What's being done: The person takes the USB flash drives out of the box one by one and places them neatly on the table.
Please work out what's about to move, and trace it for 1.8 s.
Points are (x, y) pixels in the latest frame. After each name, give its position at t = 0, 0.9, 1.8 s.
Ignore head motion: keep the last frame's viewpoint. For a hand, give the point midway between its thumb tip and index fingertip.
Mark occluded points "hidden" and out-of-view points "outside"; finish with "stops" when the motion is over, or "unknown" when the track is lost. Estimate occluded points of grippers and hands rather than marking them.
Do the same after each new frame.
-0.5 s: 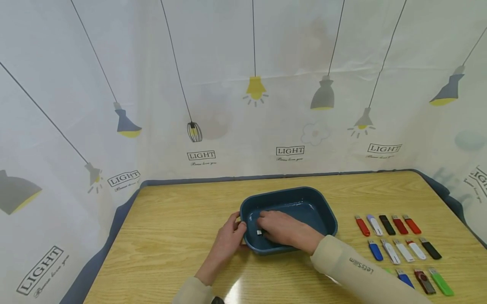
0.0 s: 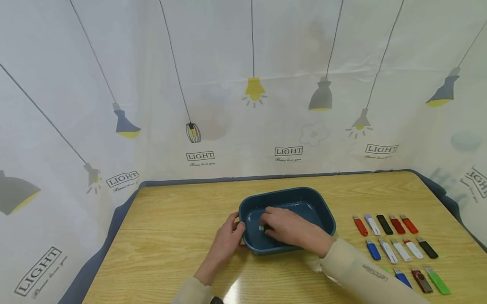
black USB flash drive: (265, 227) (310, 221) (367, 236)
right hand: (264, 225) (302, 221) (354, 235)

